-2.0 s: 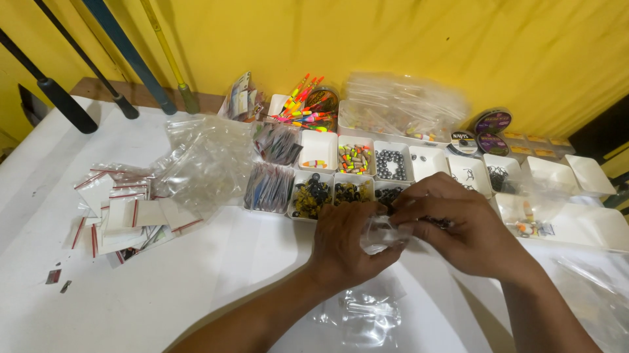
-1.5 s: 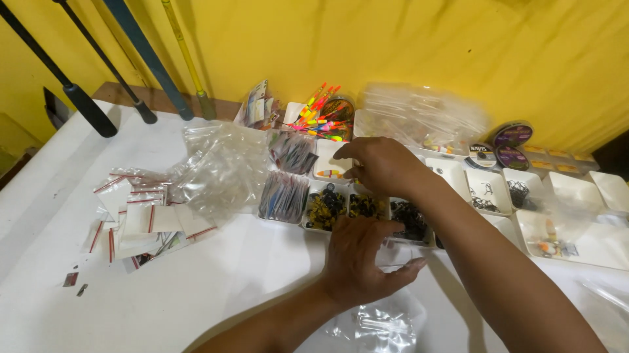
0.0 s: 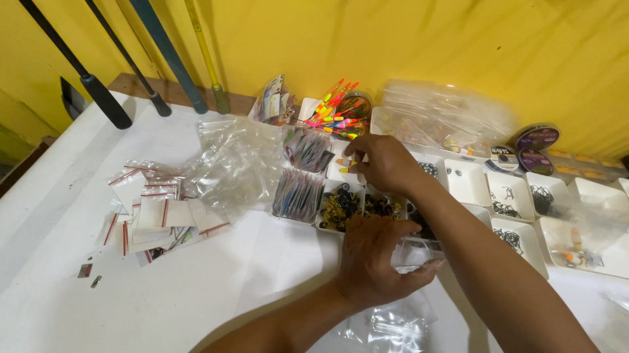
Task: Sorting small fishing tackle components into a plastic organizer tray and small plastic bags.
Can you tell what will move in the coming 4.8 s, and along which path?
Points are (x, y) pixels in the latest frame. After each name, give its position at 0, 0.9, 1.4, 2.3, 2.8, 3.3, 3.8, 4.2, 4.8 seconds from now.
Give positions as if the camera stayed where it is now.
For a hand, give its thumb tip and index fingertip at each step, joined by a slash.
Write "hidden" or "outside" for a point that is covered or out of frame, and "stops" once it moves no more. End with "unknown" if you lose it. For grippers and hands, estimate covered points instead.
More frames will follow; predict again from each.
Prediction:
small orange and yellow fishing float: (345, 163) (460, 266) (424, 274) (429, 275) (424, 273) (426, 274) (423, 272) (417, 270) hidden
right hand: (351, 170)/(347, 155) (444, 258)/(442, 251) (503, 235)/(501, 228) (510, 196)/(509, 197) (506, 203)/(501, 198) (511, 198)/(512, 195) (476, 233)/(466, 238) (437, 251)/(428, 248) (521, 201)/(510, 193)

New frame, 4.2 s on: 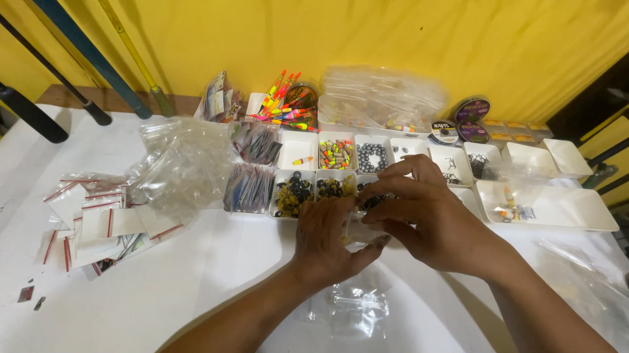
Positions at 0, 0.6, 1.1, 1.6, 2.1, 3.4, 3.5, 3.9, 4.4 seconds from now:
small clear zip bag: (360, 231) (363, 230) (362, 231) (362, 231) (361, 231) (359, 218) (366, 227) (373, 224) (539, 170)
small orange and yellow fishing float: (347, 239) hidden hidden hidden hidden (346, 224) (349, 228) (358, 241) (526, 184)
left hand: (383, 238)/(355, 202) (385, 237)/(360, 205) (386, 238)/(362, 206) (386, 238)/(362, 205) (387, 238)/(362, 205) (375, 232)/(361, 196) (363, 213)/(366, 204) (353, 210)/(356, 212) (363, 223)/(357, 206)
right hand: (373, 222)/(366, 221) (461, 170)/(452, 164) (462, 172)/(454, 172) (468, 169)/(462, 169) (432, 171)/(434, 169) (386, 220)/(382, 202) (384, 219)/(384, 205) (366, 233)/(367, 223) (542, 174)/(546, 177)

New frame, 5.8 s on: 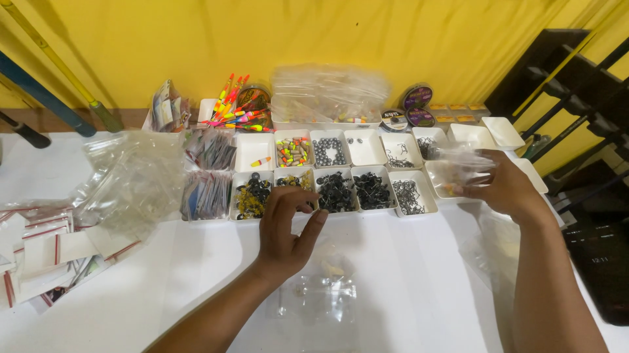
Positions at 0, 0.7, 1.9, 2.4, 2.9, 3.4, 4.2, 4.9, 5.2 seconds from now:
small clear zip bag: (462, 169) (460, 163) (448, 173) stops
small clear zip bag: hidden hidden (321, 271) (309, 258) (337, 215) (345, 230) (337, 234) (335, 233) (336, 224)
left hand: (320, 213)/(316, 201) (321, 214)/(318, 202) (289, 186)/(289, 183) (286, 185)/(288, 182) (301, 191)/(299, 182) (362, 257)/(333, 178) (351, 240)/(343, 202) (345, 243)/(336, 199) (347, 235)/(331, 181)
right hand: (453, 191)/(478, 153) (449, 185)/(478, 150) (347, 239)/(341, 211) (316, 245)/(298, 221) (360, 203)/(366, 202) (346, 208)/(357, 214) (342, 217)/(354, 228) (339, 238)/(330, 233) (341, 221)/(346, 227)

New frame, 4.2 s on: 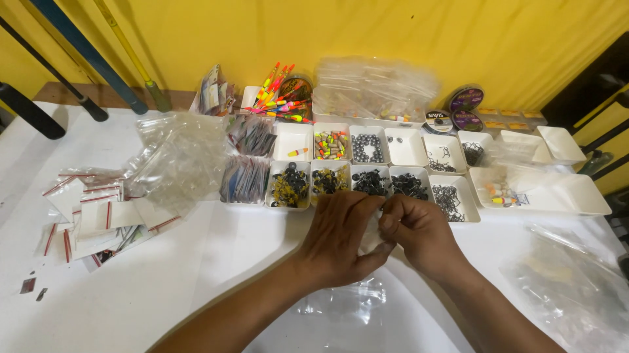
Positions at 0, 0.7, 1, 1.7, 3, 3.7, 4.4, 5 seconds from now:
left hand: (388, 242)/(385, 201) (382, 243)/(379, 198) (383, 236)/(375, 178) (387, 250)/(386, 203) (375, 241)/(379, 195) (382, 250)/(376, 178) (380, 249)/(374, 210) (385, 241)/(368, 207)
right hand: (379, 217)/(390, 230) (376, 238)/(366, 231) (378, 221)/(383, 228) (377, 222)/(389, 231) (368, 242)/(362, 240) (377, 246)/(387, 256) (378, 260)/(362, 256) (382, 262)/(368, 237)

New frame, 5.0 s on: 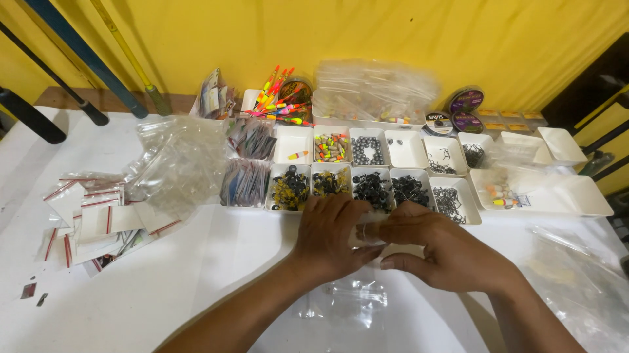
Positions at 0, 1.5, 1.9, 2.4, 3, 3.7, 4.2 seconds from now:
small clear zip bag: (368, 233) (354, 212) (353, 214) (360, 225) (354, 220) stops
small orange and yellow fishing float: (298, 155) (298, 155) (298, 155) (298, 155) (294, 159) (366, 204) (339, 226)
small gray lead sinker: (400, 142) (374, 192) hidden hidden hidden hidden hidden
left hand: (384, 244)/(367, 211) (373, 219)/(349, 191) (372, 223)/(350, 194) (380, 228)/(355, 200) (371, 223)/(348, 196) (375, 221)/(350, 194) (375, 222)/(354, 194)
right hand: (382, 266)/(367, 240) (383, 196)/(385, 197) (369, 204)/(368, 204) (341, 155)/(334, 148) (304, 160)/(295, 157) (376, 204)/(380, 197) (402, 189)/(402, 183)

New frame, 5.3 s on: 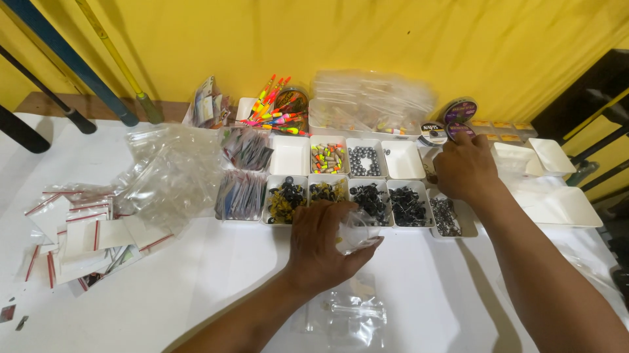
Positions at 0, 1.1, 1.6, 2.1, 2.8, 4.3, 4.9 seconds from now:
small clear zip bag: (356, 233) (356, 233) (357, 232) (357, 232) (359, 239) (528, 167) (516, 190)
small orange and yellow fishing float: (339, 239) (340, 240) (341, 240) (340, 241) hidden (525, 188) (518, 212)
left hand: (378, 239)/(354, 208) (377, 240)/(354, 208) (378, 240)/(355, 209) (378, 241)/(353, 206) (387, 254)/(350, 204) (362, 234)/(355, 213) (366, 237)/(359, 218)
right hand: (431, 177)/(446, 169) (460, 166)/(456, 166) (451, 157)/(454, 162) (395, 205)/(388, 213) (366, 229)/(359, 230) (538, 168)/(563, 162) (522, 200)/(530, 198)

